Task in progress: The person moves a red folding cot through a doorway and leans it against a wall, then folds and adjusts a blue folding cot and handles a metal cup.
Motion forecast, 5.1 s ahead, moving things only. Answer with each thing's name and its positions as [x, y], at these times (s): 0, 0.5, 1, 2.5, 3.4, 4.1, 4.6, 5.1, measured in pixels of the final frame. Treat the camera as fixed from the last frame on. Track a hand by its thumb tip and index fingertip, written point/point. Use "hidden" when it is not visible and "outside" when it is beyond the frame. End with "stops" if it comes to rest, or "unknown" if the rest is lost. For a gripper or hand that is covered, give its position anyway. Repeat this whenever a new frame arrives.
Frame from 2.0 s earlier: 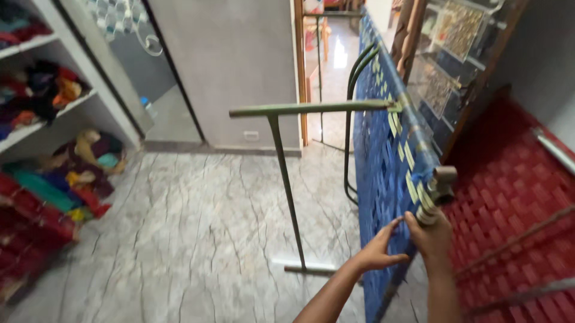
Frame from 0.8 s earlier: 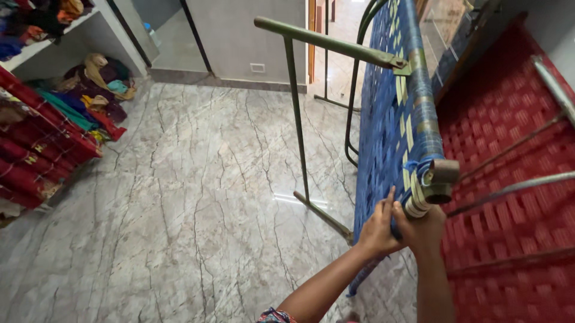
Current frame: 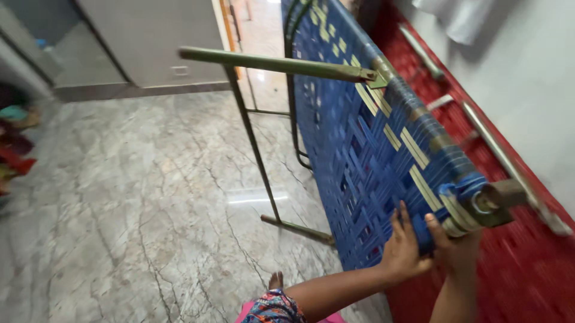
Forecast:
blue woven folding cot with green legs: [359, 144] [368, 167] [333, 125] [300, 81] stops
left hand: [432, 259]/[397, 205] [411, 322]/[434, 282] [254, 237]/[258, 232] [171, 71]/[175, 73] [205, 27]/[210, 30] [248, 57]/[249, 60] [253, 77]/[255, 79] [250, 73]/[251, 76]
right hand: [428, 220]/[443, 204] [513, 301]/[538, 299] [298, 221]/[307, 212] [183, 62]/[186, 63] [219, 42]/[221, 46] [261, 70]/[264, 72] [271, 95]/[280, 98] [275, 78]/[278, 82]

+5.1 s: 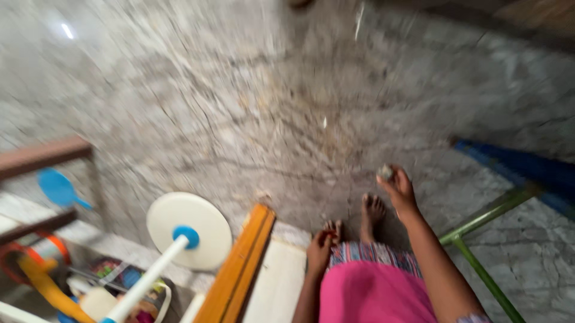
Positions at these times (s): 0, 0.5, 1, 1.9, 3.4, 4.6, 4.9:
small whitish metal cup-shaped cap: [385, 172] outside outside hidden hidden hidden hidden
left hand: [330, 235]/[334, 232] [472, 245]/[471, 231] outside unknown
right hand: [381, 179]/[387, 169] outside outside unknown

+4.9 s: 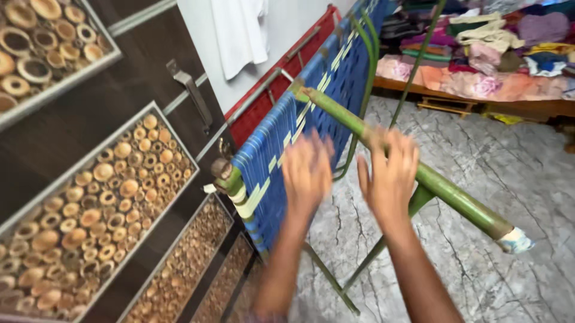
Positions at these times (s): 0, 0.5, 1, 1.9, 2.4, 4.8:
blue woven folding cot with green legs: [310, 126] [314, 135] [324, 121] [332, 104] [358, 67] [347, 86]
left hand: [321, 163]/[319, 151] [287, 127]/[271, 113] [285, 128]/[269, 117] [336, 101]/[324, 88] [405, 68]/[402, 63] [364, 65]/[355, 64]
right hand: [362, 163]/[373, 143] [371, 136]/[381, 124] [400, 60]/[402, 66] [336, 29]/[330, 26] [404, 64]/[401, 62] [358, 34]/[355, 29]

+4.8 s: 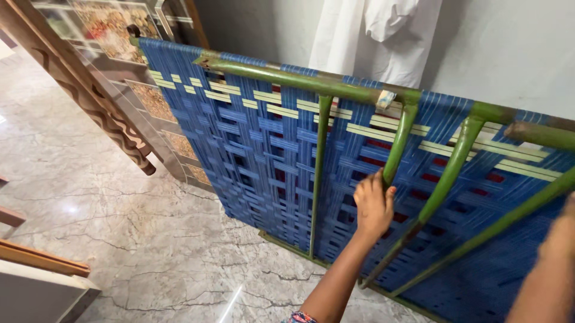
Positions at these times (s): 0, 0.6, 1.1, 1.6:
blue woven folding cot with green legs: [359, 179] [372, 175] [366, 177] [357, 176]
left hand: [391, 188]/[378, 167] [383, 188]/[375, 171] [380, 198]/[376, 212] [382, 199]/[379, 213]
right hand: [552, 202]/[573, 197] [422, 230]/[408, 216] [389, 234]/[394, 250] [391, 235]/[392, 248]

